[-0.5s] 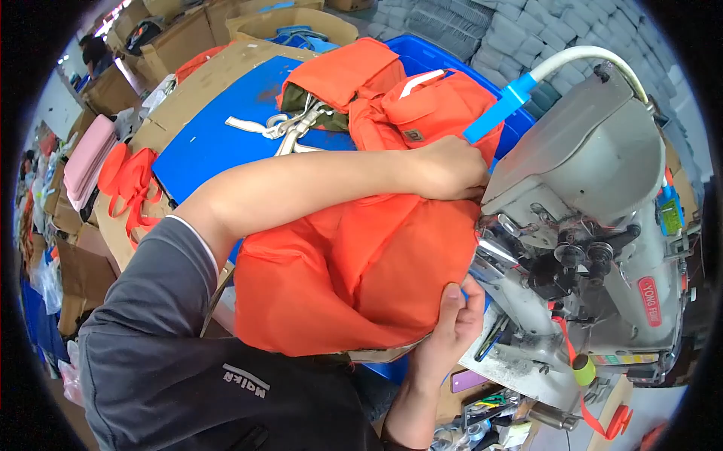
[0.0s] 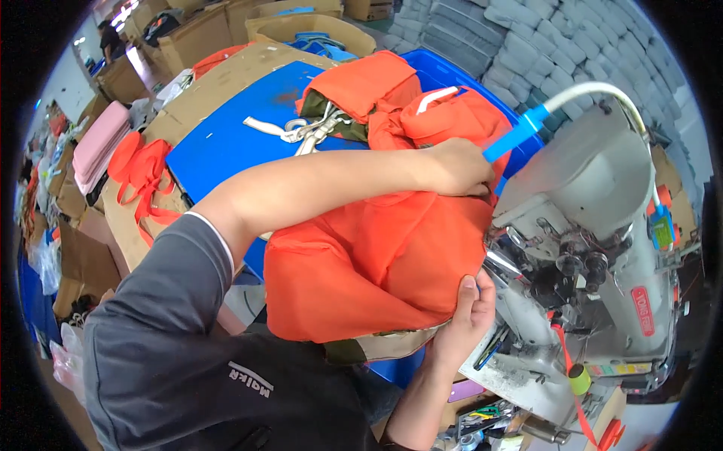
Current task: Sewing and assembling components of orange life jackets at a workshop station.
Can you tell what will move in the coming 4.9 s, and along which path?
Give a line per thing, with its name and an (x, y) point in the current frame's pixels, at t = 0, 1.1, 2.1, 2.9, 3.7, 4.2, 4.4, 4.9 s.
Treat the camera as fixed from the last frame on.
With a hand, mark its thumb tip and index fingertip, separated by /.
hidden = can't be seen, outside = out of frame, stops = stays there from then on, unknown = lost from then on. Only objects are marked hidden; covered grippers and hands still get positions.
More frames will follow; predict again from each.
orange backpack-style jacket with teal logo patch: (378, 265) (356, 258) (366, 277) (375, 280) (366, 273) (373, 265) (376, 260) (378, 254)
left hand: (483, 196)/(487, 183) (277, 328)/(269, 269) (308, 390)/(342, 379) (319, 396)/(339, 383) (340, 431)/(366, 411) (368, 419)/(389, 396) (370, 412)/(393, 389) (362, 393)/(386, 364)
right hand: (473, 279)/(473, 267) (403, 325)/(403, 314) (425, 279)/(434, 271) (439, 286)/(448, 276) (448, 300)/(444, 294) (455, 286)/(455, 277) (459, 275)/(462, 265) (442, 292)/(449, 288)

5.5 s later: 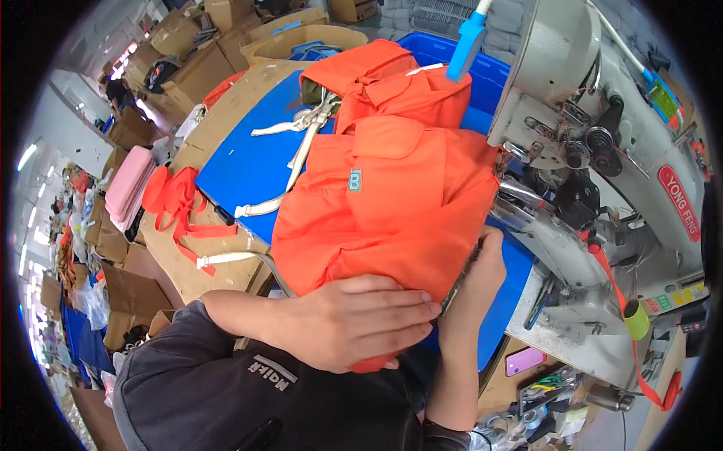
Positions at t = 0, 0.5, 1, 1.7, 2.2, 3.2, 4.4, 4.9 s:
orange backpack-style jacket with teal logo patch: (386, 214) (384, 214) (385, 218) (390, 202) (394, 191) (401, 199) (394, 200) (393, 198)
left hand: (394, 360)/(424, 323) (387, 363)/(419, 327) (401, 365)/(428, 332) (430, 335)/(455, 301) (431, 308)/(460, 274) (376, 211)/(418, 216) (400, 278)/(424, 277) (413, 309)/(435, 281)
right hand: (460, 236)/(469, 235) (469, 253)/(459, 246) (473, 259)/(467, 246) (492, 228)/(480, 216) (477, 255)/(475, 246) (452, 274)/(458, 256) (430, 293)/(441, 267) (432, 294)/(438, 274)

